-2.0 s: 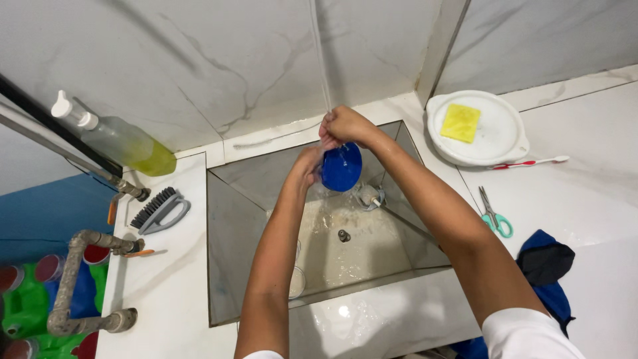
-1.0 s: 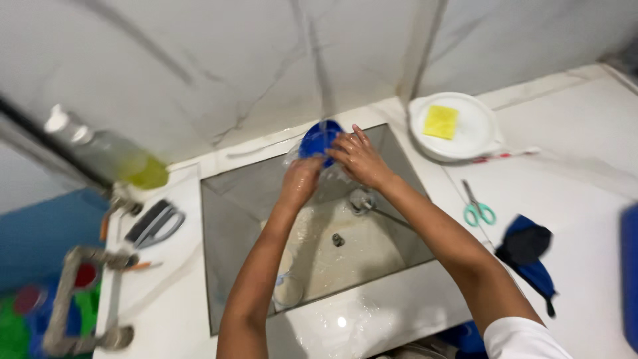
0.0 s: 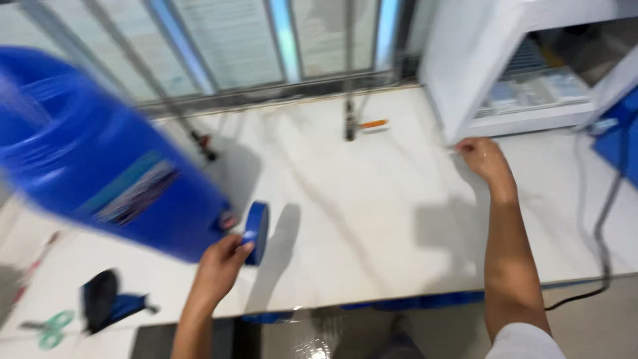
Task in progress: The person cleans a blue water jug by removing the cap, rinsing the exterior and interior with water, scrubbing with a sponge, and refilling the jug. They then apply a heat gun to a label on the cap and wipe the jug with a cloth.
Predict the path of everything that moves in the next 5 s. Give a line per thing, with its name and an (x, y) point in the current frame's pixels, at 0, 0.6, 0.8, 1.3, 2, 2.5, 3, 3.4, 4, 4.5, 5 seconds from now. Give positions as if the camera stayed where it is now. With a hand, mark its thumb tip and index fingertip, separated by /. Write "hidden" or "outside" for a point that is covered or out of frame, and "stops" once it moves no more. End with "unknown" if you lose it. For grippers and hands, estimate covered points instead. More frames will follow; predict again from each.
round blue jug cap: (256, 233) (387, 174) (384, 176) (406, 169) (397, 166) (394, 165) (394, 159) (398, 167) (398, 165) (380, 150) (370, 138)
large printed shrink seal band: hidden hidden hidden (484, 114) (412, 166) (399, 162) (391, 163) (390, 166) (390, 164) (381, 150) (372, 137)
left hand: (247, 248)/(245, 252) (377, 170)/(379, 179) (374, 172)/(377, 180) (399, 164)/(402, 160) (388, 159)/(403, 159) (384, 159)/(391, 160) (365, 150)/(375, 148) (384, 162)/(392, 163) (394, 161)/(397, 157) (371, 142)/(381, 140) (364, 129)/(369, 127)
right hand: (459, 146)/(456, 144) (444, 110)/(442, 107) (467, 68)/(468, 60) (511, 125)/(503, 123) (417, 175)/(412, 154) (416, 169)/(409, 161) (422, 175)/(416, 153) (410, 169)/(408, 138) (409, 167)/(400, 140) (525, 45)/(539, 17) outside

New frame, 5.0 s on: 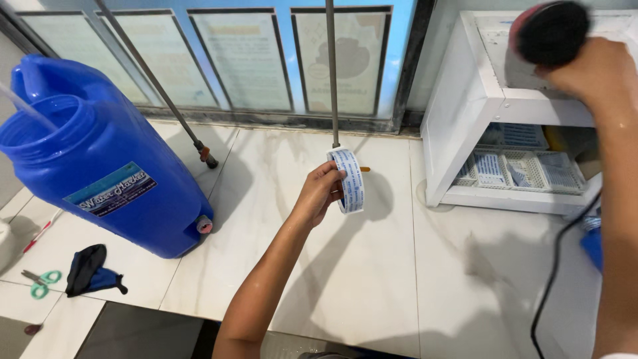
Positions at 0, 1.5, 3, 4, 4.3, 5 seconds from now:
round blue jug cap: (346, 182) (295, 167) (304, 184) (309, 172) (309, 172) (299, 168)
large printed shrink seal band: (348, 181) (297, 164) (299, 184) (308, 167) (311, 164) (300, 164)
red and black heat gun: (553, 36) (398, 252) (431, 241) (421, 263) (411, 266) (423, 265)
left hand: (342, 172)/(348, 171) (293, 152)/(292, 155) (277, 175)/(284, 163) (292, 163)/(306, 159) (293, 166)/(307, 159) (315, 161)/(310, 151)
right hand: (542, 74)/(567, 68) (386, 268)/(389, 258) (426, 259)/(414, 254) (412, 280)/(408, 267) (402, 280)/(407, 267) (413, 280)/(419, 272)

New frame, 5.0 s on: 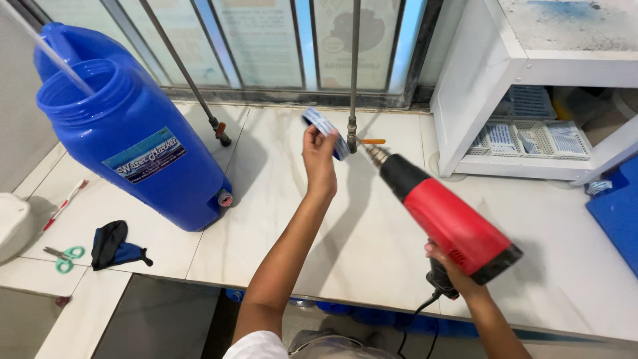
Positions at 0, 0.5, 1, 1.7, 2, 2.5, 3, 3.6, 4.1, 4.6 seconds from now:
round blue jug cap: (326, 134) (331, 131) (321, 145) (257, 188) stops
large printed shrink seal band: (327, 130) (331, 128) (321, 145) (260, 189) (260, 196) stops
red and black heat gun: (449, 221) (462, 211) (444, 197) (498, 184) outside outside outside outside (568, 170) (348, 50)
small printed shrink seal: hidden hidden hidden hidden hidden hidden hidden (498, 139) (386, 172) (42, 162)
left hand: (332, 133)/(327, 124) (345, 164)/(357, 150) (325, 177)/(336, 167) (269, 205)/(267, 195) (421, 186)/(423, 181) (485, 157)/(500, 150) (485, 148)/(489, 147) (507, 132)/(505, 132) (387, 171)/(383, 159) (41, 166)/(37, 170)
right hand: (428, 247)/(433, 239) (433, 240)/(434, 227) (426, 226)/(422, 211) (479, 217)/(467, 194) outside outside outside outside (558, 214)/(530, 193) (356, 99)/(343, 97)

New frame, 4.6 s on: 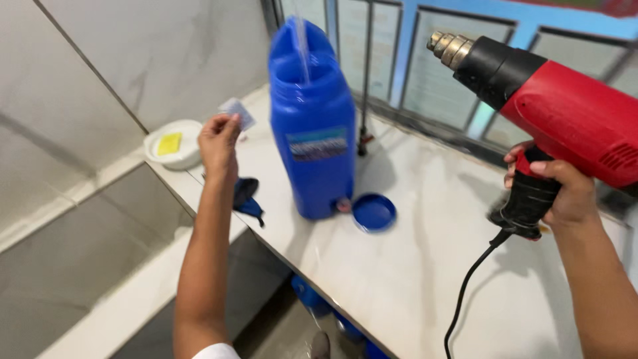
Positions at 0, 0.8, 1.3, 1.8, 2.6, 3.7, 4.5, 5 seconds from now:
red and black heat gun: (558, 115) (479, 20) (455, 18) (423, 5) outside (613, 113) hidden hidden
small printed shrink seal: (237, 114) (287, 13) (297, 19) (301, 23) (294, 25) stops
left hand: (236, 117)/(232, 119) (316, 26)/(314, 26) (323, 38)/(322, 37) (321, 38)/(325, 34) (290, 11)/(306, 29) (394, 205)/(400, 194) (405, 247)/(412, 242) (267, 205)/(245, 186)
right hand: (540, 170)/(521, 161) (476, 69)/(461, 77) (451, 58)/(436, 68) (421, 43)/(417, 49) (415, 33)/(414, 43) (620, 175)/(618, 162) unknown

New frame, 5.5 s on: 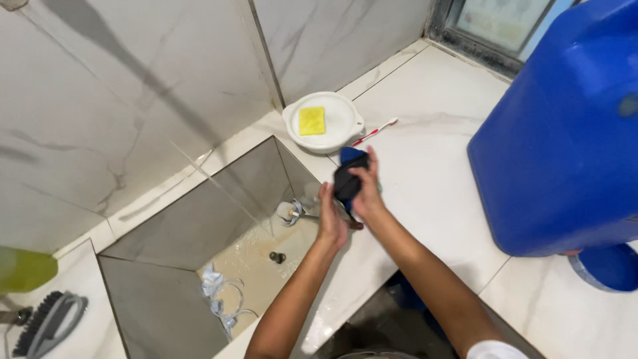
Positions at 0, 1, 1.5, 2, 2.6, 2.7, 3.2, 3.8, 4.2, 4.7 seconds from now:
blue and black cloth: (350, 179) (269, 225) (303, 190) (359, 182) (435, 172) (431, 178) (521, 9) (561, 65) (538, 220) (613, 242)
left hand: (332, 191)/(333, 181) (268, 205)/(278, 211) (303, 166)/(303, 165) (320, 152)/(334, 144) (432, 161)/(430, 139) (422, 169)/(415, 150) (353, 172)/(349, 149) (358, 192)/(360, 174) (370, 196)/(376, 182) (499, 206)/(493, 173)
right hand: (353, 173)/(364, 151) (259, 185)/(265, 200) (338, 176)/(337, 164) (384, 147)/(384, 143) (442, 177)/(410, 163) (444, 179)/(414, 167) (522, 49)/(543, 5) (519, 102)/(533, 74) (539, 237)/(526, 213) (532, 227)/(610, 228)

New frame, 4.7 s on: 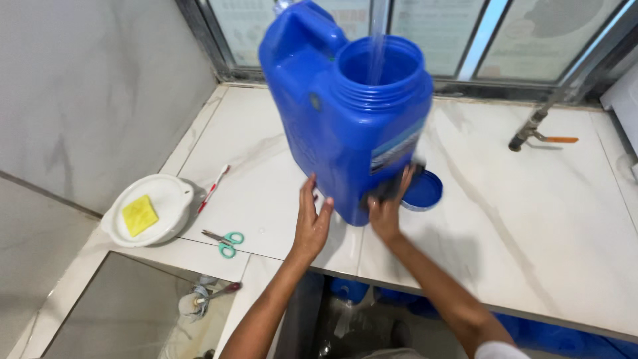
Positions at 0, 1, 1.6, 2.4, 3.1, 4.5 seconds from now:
round blue jug cap: (423, 189) (423, 189) (423, 189) (423, 189) (423, 189) (540, 188)
large printed shrink seal band: (423, 195) (423, 195) (423, 195) (423, 195) (423, 195) (534, 189)
blue and black cloth: (391, 187) (306, 50) (382, 168) (303, 131) (283, 37) (479, 196)
left hand: (330, 197)/(315, 173) (324, 215)/(280, 193) (332, 195)/(284, 171) (325, 150)/(303, 127) (278, 16)/(294, 15) (507, 234)/(503, 202)
right hand: (369, 194)/(409, 166) (303, 49)/(281, 53) (385, 151)/(365, 153) (435, 136)/(453, 106) (444, 141)/(441, 117) (571, 198)/(572, 193)

